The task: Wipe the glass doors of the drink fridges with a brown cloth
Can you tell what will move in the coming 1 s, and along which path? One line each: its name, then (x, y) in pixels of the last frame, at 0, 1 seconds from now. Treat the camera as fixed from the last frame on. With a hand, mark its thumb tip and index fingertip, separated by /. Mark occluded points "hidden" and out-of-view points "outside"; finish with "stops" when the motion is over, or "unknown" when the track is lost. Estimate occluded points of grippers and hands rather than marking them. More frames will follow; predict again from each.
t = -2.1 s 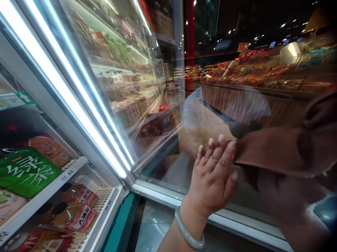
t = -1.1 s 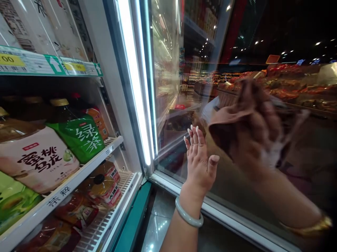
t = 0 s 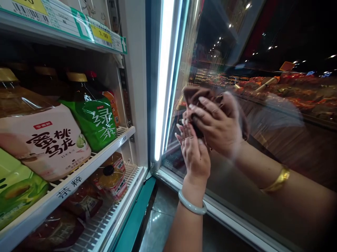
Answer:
glass door of the tea fridge: (247, 91) (282, 112)
left hand: (198, 141)/(189, 123) (202, 157)/(195, 138)

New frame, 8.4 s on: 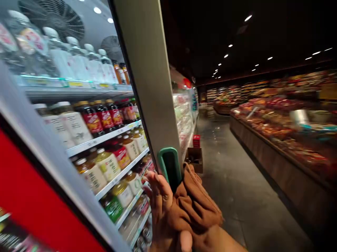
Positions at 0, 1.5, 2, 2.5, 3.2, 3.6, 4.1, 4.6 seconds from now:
brown cloth: hidden (85, 197) (84, 178) (83, 155) (118, 160) (116, 149) (128, 141) (146, 144)
glass door of the tea fridge: hidden hidden hidden (119, 120) (129, 128) stops

